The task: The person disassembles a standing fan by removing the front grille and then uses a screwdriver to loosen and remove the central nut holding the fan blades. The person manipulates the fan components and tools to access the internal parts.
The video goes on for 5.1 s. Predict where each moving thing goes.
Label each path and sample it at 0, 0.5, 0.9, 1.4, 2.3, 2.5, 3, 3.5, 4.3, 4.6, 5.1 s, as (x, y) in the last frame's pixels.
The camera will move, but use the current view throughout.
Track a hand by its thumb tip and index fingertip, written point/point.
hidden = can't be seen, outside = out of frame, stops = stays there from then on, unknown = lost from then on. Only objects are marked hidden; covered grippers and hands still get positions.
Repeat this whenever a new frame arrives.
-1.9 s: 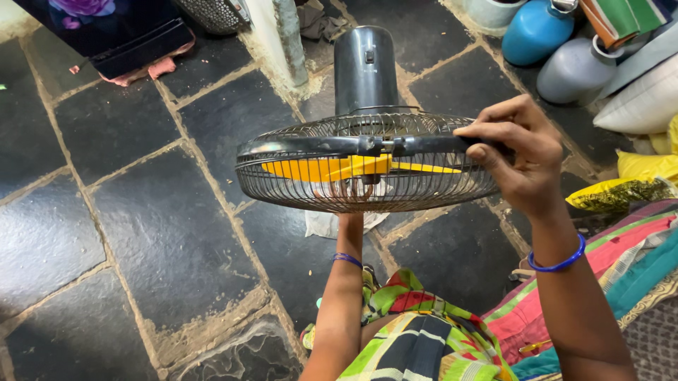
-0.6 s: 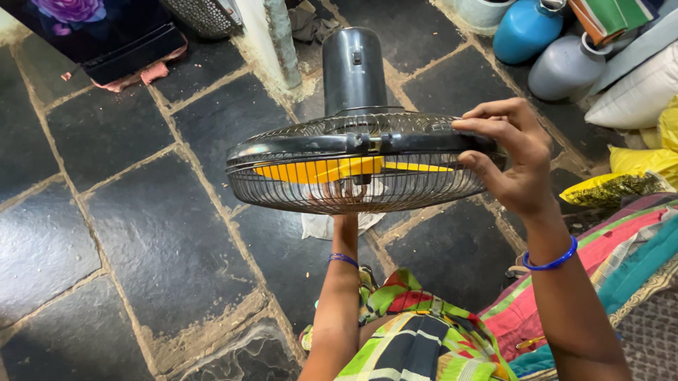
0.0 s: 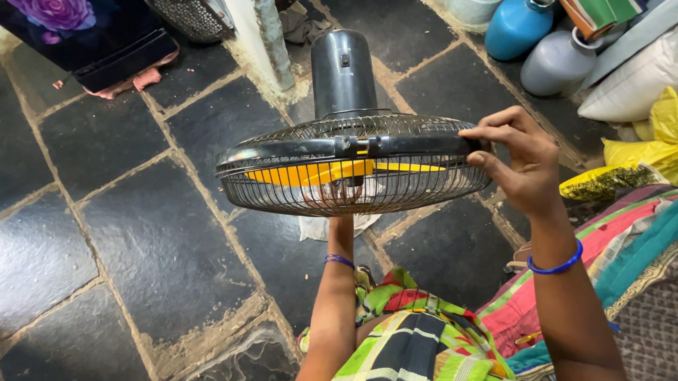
black wire front fan grille: hidden hidden hidden hidden (353, 186) (352, 186) (352, 187) (353, 186) (346, 184) (338, 184) (340, 187)
black plastic grille rim ring: (358, 146) (361, 151) (366, 143) (371, 140) (363, 150) (363, 150) (363, 152) (373, 141) (395, 148) stops
right hand: (466, 157)/(467, 132) (470, 160)/(472, 134) (464, 155)/(469, 122) (393, 172)/(389, 120) (387, 164)/(375, 133) (383, 167)/(375, 134) (387, 159)/(376, 135) (388, 164)/(385, 120) (535, 102)/(527, 84) (482, 171)/(484, 151) (466, 171)/(465, 164)

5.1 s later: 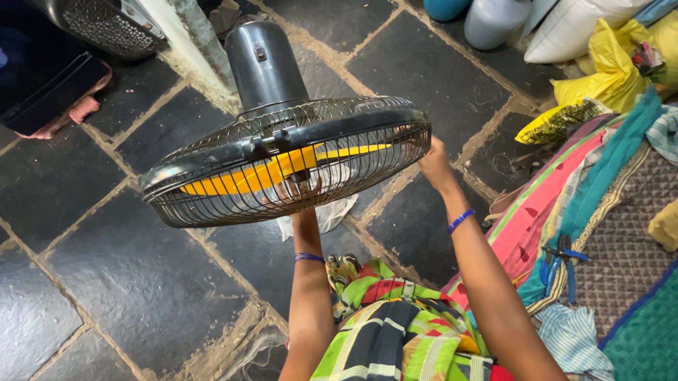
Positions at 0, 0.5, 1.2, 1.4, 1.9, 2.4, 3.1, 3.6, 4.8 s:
black wire front fan grille: (295, 185) (293, 181) (219, 201) (200, 201) (255, 159) (260, 159) (293, 174) (296, 185) (307, 182)
black plastic grille rim ring: (281, 141) (281, 141) (281, 141) (281, 141) (281, 141) (281, 141) (281, 141) (235, 142) (237, 123)
yellow screwdriver: (513, 287) (513, 287) (513, 287) (513, 287) (513, 287) (528, 292) (388, 123) (350, 124) (370, 97)
left hand: (321, 173)/(304, 162) (322, 175)/(305, 163) (264, 178)/(245, 172) (215, 196)/(226, 175) (259, 189)/(274, 167) (256, 207)/(272, 180) (262, 203)/(271, 181) (263, 199)/(273, 176) (265, 196)/(276, 173)
right hand: (409, 145)/(406, 138) (408, 144)/(407, 139) (452, 175)/(450, 174) (468, 208)/(481, 211) (491, 281)/(515, 272) (504, 292)/(517, 301) (430, 130)/(416, 115) (374, 123)/(355, 108) (324, 125)/(321, 97)

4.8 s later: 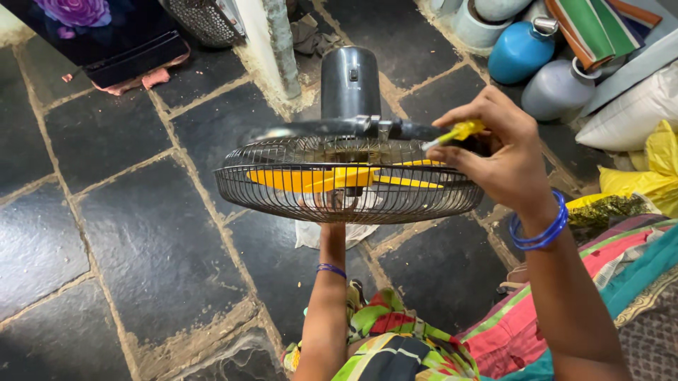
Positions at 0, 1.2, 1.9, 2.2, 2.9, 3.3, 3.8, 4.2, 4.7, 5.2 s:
black wire front fan grille: (347, 194) (354, 187) (356, 186) (355, 186) (355, 188) (356, 189) (350, 199) (359, 211) (341, 225) (330, 230)
black plastic grille rim ring: (369, 127) (344, 150) (336, 159) (332, 160) (333, 169) (333, 169) (333, 169) (333, 169) (333, 169) (391, 173)
yellow screwdriver: (456, 133) (414, 168) (418, 169) (416, 167) (411, 188) (408, 194) (416, 208) (461, 188) (442, 213) (489, 179)
left hand: (305, 196)/(321, 176) (307, 202)/(321, 187) (305, 198)/(320, 183) (308, 200)/(320, 182) (310, 207)/(328, 190) (304, 211)/(321, 179) (313, 205)/(327, 185) (283, 222)/(287, 224) (344, 194)/(331, 200) (361, 177)/(363, 153)
right hand: (433, 149)/(441, 124) (412, 163)/(403, 137) (417, 165)/(400, 139) (416, 169)/(404, 138) (405, 173)/(427, 163) (405, 170)/(421, 161) (418, 176)/(431, 179) (446, 180)/(456, 187) (416, 203)/(423, 207) (479, 185)/(489, 165)

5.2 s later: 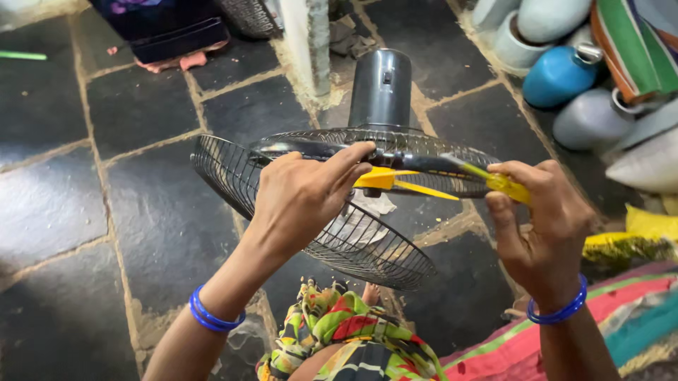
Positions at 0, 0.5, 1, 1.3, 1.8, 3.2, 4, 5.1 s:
black plastic grille rim ring: (387, 158) (423, 139) (442, 129) (449, 126) (441, 131) (413, 142) (394, 147) (385, 153)
yellow screwdriver: (496, 181) (470, 163) (468, 148) (465, 145) (465, 147) (453, 145) (459, 153) (459, 155)
left hand: (366, 169)/(371, 144) (373, 158)/(381, 131) (380, 149)/(384, 126) (385, 150)/(385, 126) (387, 155)/(382, 141) (382, 155)/(381, 142) (381, 162)/(378, 145) (378, 164)/(375, 148)
right hand: (486, 188)/(498, 168) (478, 169)/(482, 148) (475, 154)/(479, 131) (474, 150)/(477, 127) (474, 150)/(478, 128) (466, 150)/(477, 138) (448, 158)/(462, 144) (447, 160)/(453, 144)

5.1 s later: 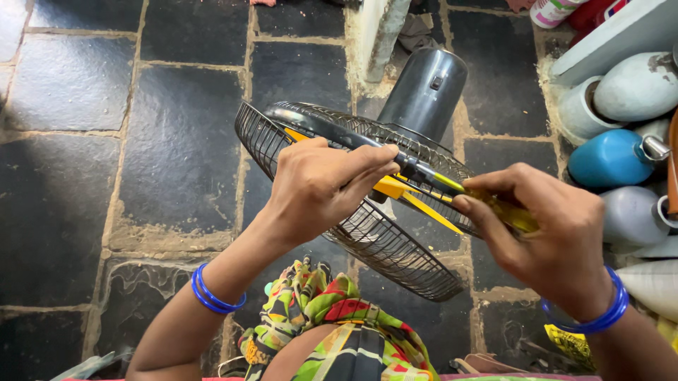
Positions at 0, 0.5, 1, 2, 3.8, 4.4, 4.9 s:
black wire front fan grille: (344, 217) (344, 217) (344, 217) (396, 215) (386, 220) (395, 194) (394, 196)
black plastic grille rim ring: (400, 161) (401, 159) (432, 120) stops
yellow screwdriver: (477, 198) (486, 197) (535, 293) hidden hidden hidden hidden
left hand: (390, 170)/(394, 153) (387, 166)/(388, 139) (373, 170)/(354, 141) (312, 123)/(293, 119) (315, 156)/(312, 111) (343, 143)/(346, 101) (344, 142)/(354, 108)
right hand: (462, 197)/(476, 184) (498, 198)/(509, 196) (506, 268)/(509, 264) (390, 217)/(404, 208) (397, 202)/(413, 191) (389, 199)/(407, 182) (397, 197)/(420, 183)

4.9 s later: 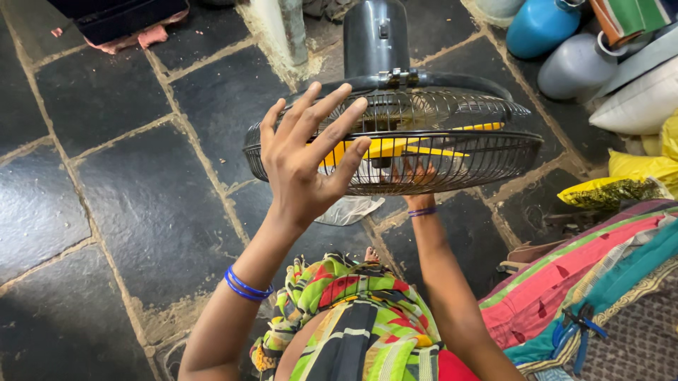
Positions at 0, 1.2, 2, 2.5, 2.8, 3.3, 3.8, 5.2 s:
black wire front fan grille: (392, 164) (398, 156) (402, 150) (411, 153) stops
left hand: (364, 139)/(362, 104) (364, 137)/(362, 119) (367, 133)/(373, 114) (384, 131)/(389, 111) (385, 136)/(390, 118) (387, 137)/(389, 119) (386, 134)/(388, 116) (390, 130)/(394, 116)
right hand: (389, 163)/(403, 141) (391, 165)/(399, 146) (440, 160)/(426, 145) (441, 154)/(424, 136) (443, 154)/(422, 135) (440, 150)/(422, 136) (437, 154)/(417, 140) (446, 165)/(428, 152)

